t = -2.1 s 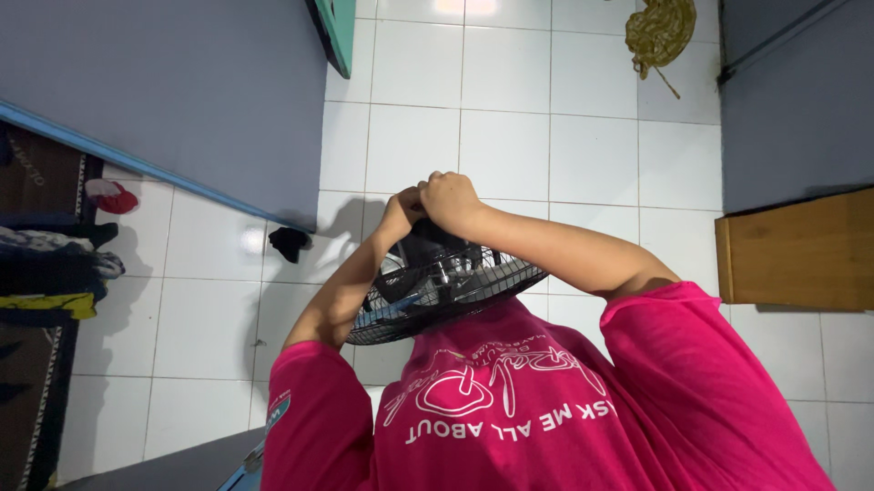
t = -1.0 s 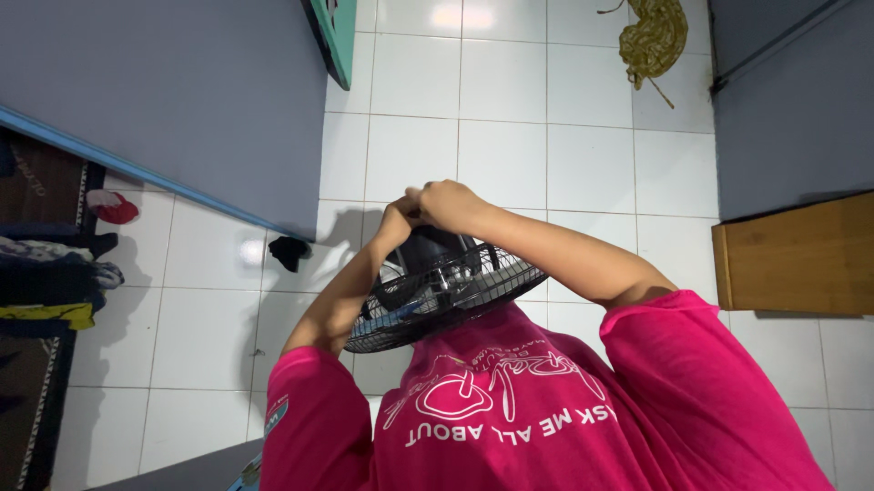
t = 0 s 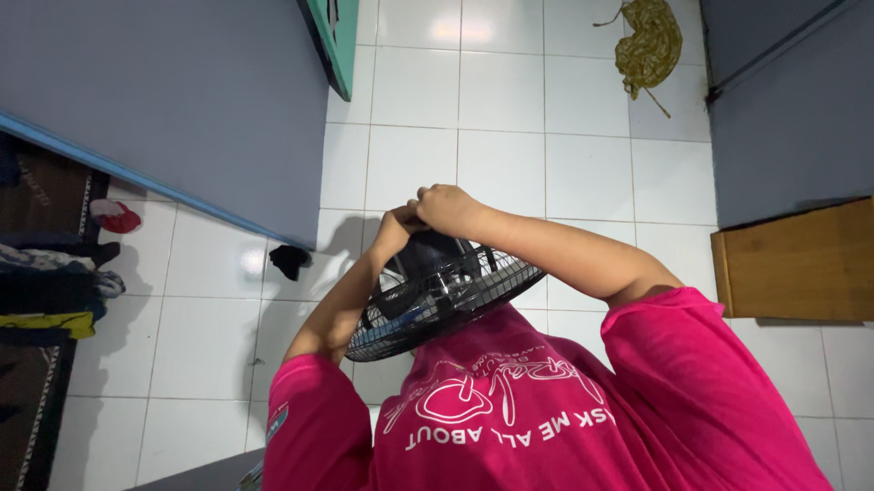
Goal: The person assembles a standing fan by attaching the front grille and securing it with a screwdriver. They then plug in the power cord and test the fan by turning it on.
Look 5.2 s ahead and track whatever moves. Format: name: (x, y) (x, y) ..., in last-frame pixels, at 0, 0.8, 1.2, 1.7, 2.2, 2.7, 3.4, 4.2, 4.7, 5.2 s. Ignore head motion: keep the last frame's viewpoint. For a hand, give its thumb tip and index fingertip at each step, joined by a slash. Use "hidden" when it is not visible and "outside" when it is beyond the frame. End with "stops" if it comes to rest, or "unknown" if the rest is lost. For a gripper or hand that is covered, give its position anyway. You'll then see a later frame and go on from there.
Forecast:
yellow-handled screwdriver: hidden hidden hidden hidden hidden (434, 207) (483, 186) (478, 196) (507, 195) (536, 191)
left hand: (427, 226)/(428, 214) (425, 225)/(425, 218) (428, 222)/(425, 215) (426, 224)/(426, 213) (428, 225)/(427, 215) (423, 223)/(429, 209) (430, 228)/(422, 206) (499, 258)/(489, 247) (542, 264)/(532, 256) (635, 239)/(620, 229)
right hand: (426, 217)/(422, 205) (416, 213)/(420, 197) (424, 219)/(408, 216) (423, 219)/(415, 206) (432, 220)/(421, 212) (448, 207)/(436, 203) (491, 174)/(489, 161) (498, 172)/(491, 179) (528, 178)/(515, 186) (560, 170)/(548, 180)

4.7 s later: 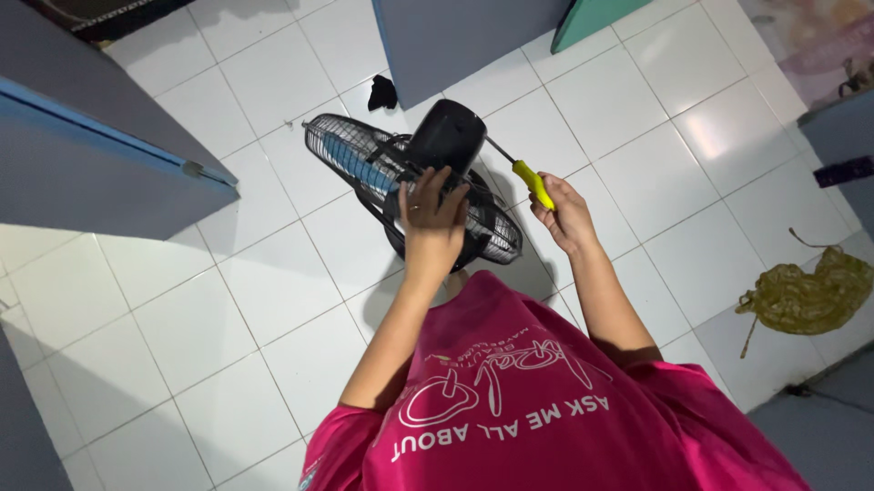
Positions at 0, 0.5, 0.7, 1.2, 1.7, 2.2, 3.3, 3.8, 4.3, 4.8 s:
yellow-handled screwdriver: (523, 172) (542, 193) (555, 183) (598, 140) (552, 87) (513, 71) (459, 52) (455, 68) (451, 77) (463, 92)
left hand: (462, 204)/(462, 188) (540, 277)/(539, 256) (569, 265)/(560, 235) (559, 181)/(545, 167) (498, 142)/(475, 138) (480, 117)/(457, 120) (473, 112)/(453, 119) (474, 117)/(450, 131) (471, 114)/(444, 125) (473, 121)/(449, 128)
right hand: (550, 178)/(537, 176) (577, 200)/(562, 200) (573, 201)/(570, 187) (613, 155)/(608, 141) (570, 102)/(563, 85) (525, 72)/(517, 63) (456, 52)/(450, 49) (454, 71)/(447, 63) (452, 85)/(442, 77) (472, 100)/(457, 97)

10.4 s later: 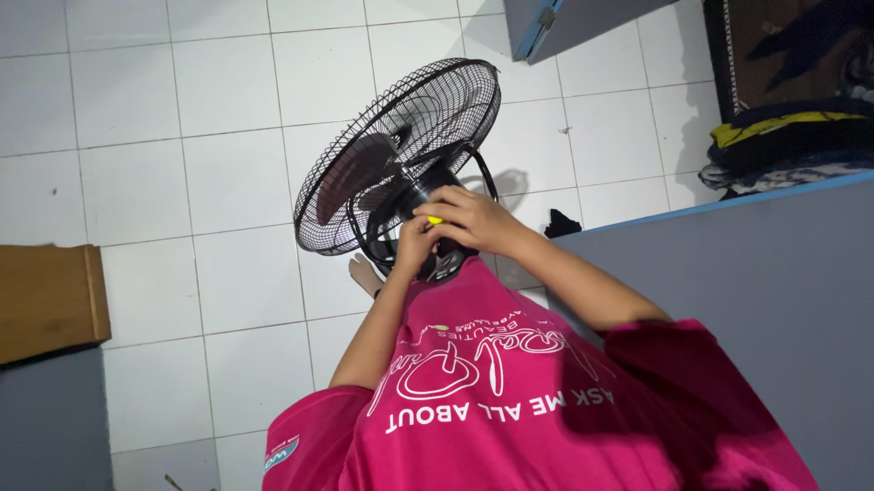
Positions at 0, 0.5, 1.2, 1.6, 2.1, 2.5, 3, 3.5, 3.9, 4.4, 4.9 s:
yellow-handled screwdriver: (434, 221) (445, 212) (442, 219) (442, 216) (440, 220) (444, 215) (434, 217) (436, 227) (440, 225) (441, 226) (452, 217)
right hand: (433, 230)/(419, 211) (444, 222)/(442, 202) (456, 224)/(434, 210) (458, 225)/(437, 210) (438, 229)/(424, 212) (444, 223)/(437, 201) (432, 224)/(430, 204) (442, 236)/(424, 217) (437, 241)/(431, 218) (429, 238)/(436, 215) (432, 226)/(451, 205)

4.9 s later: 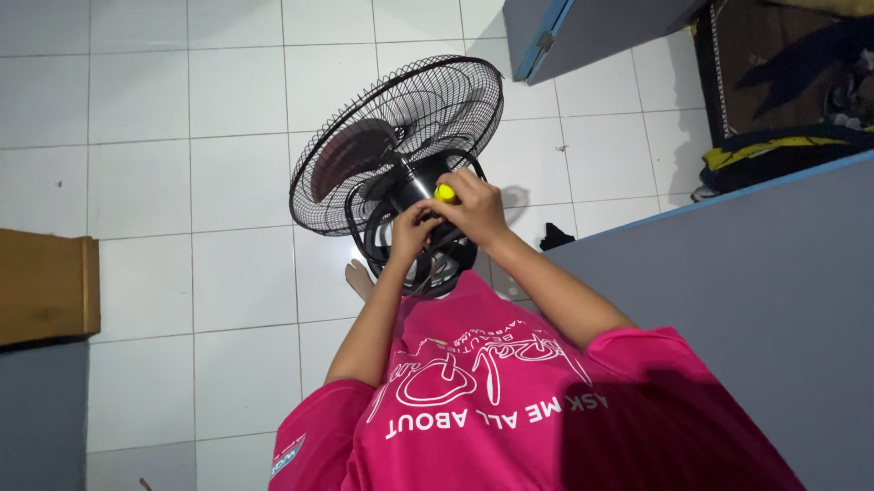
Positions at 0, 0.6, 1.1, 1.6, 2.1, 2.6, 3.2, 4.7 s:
yellow-handled screwdriver: (444, 194) (462, 193) (458, 205) (443, 229) (423, 254) (375, 303) (308, 309) (216, 133)
left hand: (439, 221)/(436, 206) (432, 221)/(437, 206) (420, 218)/(424, 207) (405, 219)/(410, 213) (409, 246)/(418, 238) (374, 314)/(386, 283) (307, 322)/(317, 301) (203, 147)/(225, 128)
right hand: (424, 201)/(443, 183) (466, 174)/(486, 167) (498, 189)/(503, 193) (485, 245)/(481, 245) (447, 284)/(442, 282) (383, 334)/(382, 330) (290, 335)/(311, 320) (184, 155)/(205, 145)

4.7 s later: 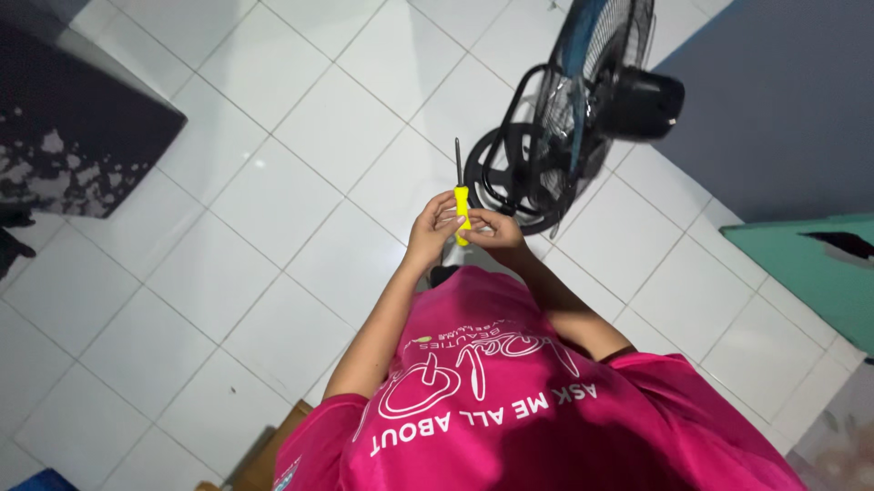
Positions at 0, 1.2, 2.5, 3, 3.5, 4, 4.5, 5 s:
yellow-handled screwdriver: (462, 199) (418, 60) outside (489, 6) outside (434, 4) (416, 31) (417, 63)
left hand: (462, 219)/(454, 192) (413, 74)/(417, 55) outside outside/(499, 14) outside/(478, 11) (450, 3)/(444, 19) (418, 26)/(422, 39) (415, 53)/(420, 64)
right hand: (465, 234)/(462, 216) (407, 84)/(424, 68) outside (471, 2)/outside outside outside/(437, 4) (409, 15)/(419, 35) (410, 53)/(417, 68)

